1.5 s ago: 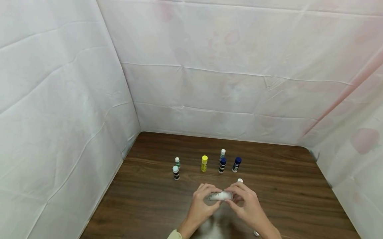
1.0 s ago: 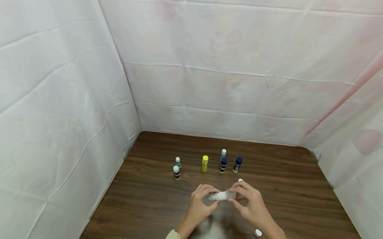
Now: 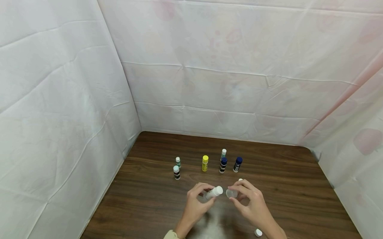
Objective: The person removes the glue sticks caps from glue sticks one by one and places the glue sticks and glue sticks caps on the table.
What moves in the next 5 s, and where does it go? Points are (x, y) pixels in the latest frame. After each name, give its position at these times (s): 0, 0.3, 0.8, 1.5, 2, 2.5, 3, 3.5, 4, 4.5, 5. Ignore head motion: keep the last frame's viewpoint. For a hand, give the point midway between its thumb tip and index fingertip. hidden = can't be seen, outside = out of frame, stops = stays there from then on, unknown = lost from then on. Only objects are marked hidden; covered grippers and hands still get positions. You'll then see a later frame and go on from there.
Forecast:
white glue stick: (214, 193) (211, 192) (205, 189) (194, 186) (188, 184) (184, 183) (181, 183) (177, 182) (175, 181) stops
clear plastic cap: (232, 193) (233, 194) (234, 195) (236, 197) (236, 197) (238, 197) (241, 200) (243, 203) (245, 208) (245, 211) (244, 214)
left hand: (214, 195) (212, 193) (206, 191) (194, 187) (188, 185) (184, 184) (180, 184) (177, 183) (173, 183) (173, 185) (174, 181)
right hand: (229, 197) (230, 198) (231, 198) (233, 200) (234, 201) (236, 201) (238, 204) (241, 206) (242, 211) (243, 215) (241, 216)

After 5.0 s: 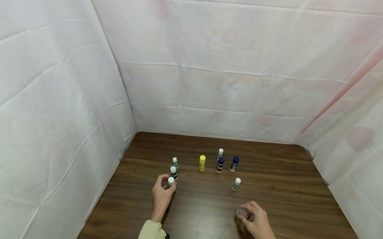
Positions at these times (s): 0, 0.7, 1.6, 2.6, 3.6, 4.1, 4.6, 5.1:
clear plastic cap: (242, 213) (243, 217) (243, 219) (241, 218) (242, 217) (242, 218) stops
left hand: (171, 182) (183, 174) (206, 179) (225, 183) (234, 185) (237, 185) (234, 184) (232, 184)
right hand: (239, 215) (240, 218) (241, 222) (239, 223) (241, 221) (242, 221) (243, 217) (245, 214)

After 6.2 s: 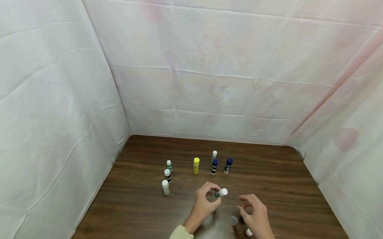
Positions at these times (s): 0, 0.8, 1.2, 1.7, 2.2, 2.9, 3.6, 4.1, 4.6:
small green glue stick: (219, 194) (213, 197) (213, 199) (214, 200) (212, 201) (208, 202) (201, 198) (192, 197) (185, 198)
small white cap: (223, 192) (220, 196) (220, 199) (221, 200) (220, 202) (220, 203) (223, 203) (224, 204) (225, 206)
left hand: (220, 196) (216, 200) (216, 202) (216, 203) (215, 205) (211, 204) (203, 200) (194, 199) (185, 200)
right hand: (238, 206) (230, 202) (225, 203) (221, 204) (219, 206) (219, 207) (222, 207) (223, 208) (224, 209)

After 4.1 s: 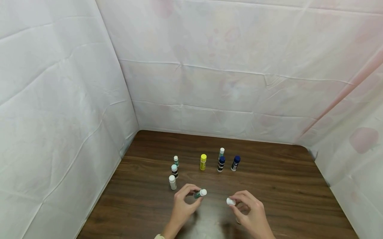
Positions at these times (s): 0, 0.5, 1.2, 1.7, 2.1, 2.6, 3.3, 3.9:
small green glue stick: (199, 194) (192, 194) (181, 195) (176, 195) (172, 195) stops
small white cap: (231, 202) (232, 204) (234, 205) (237, 207) (239, 209) (240, 211) (244, 211) (247, 205)
left hand: (201, 196) (192, 196) (181, 196) (176, 196) (171, 196) stops
right hand: (230, 206) (231, 207) (232, 209) (235, 211) (237, 213) (238, 215) (242, 215) (245, 209)

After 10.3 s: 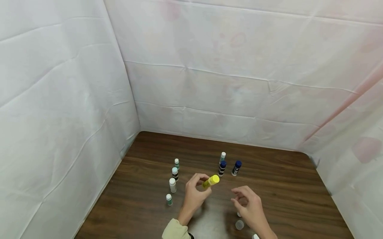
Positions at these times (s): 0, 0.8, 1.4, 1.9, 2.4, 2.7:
yellow glue stick: hidden (212, 192) (211, 196) (211, 200) (211, 201) (205, 198)
yellow cap: hidden (221, 191) (223, 196) (223, 199) (223, 200) (232, 194)

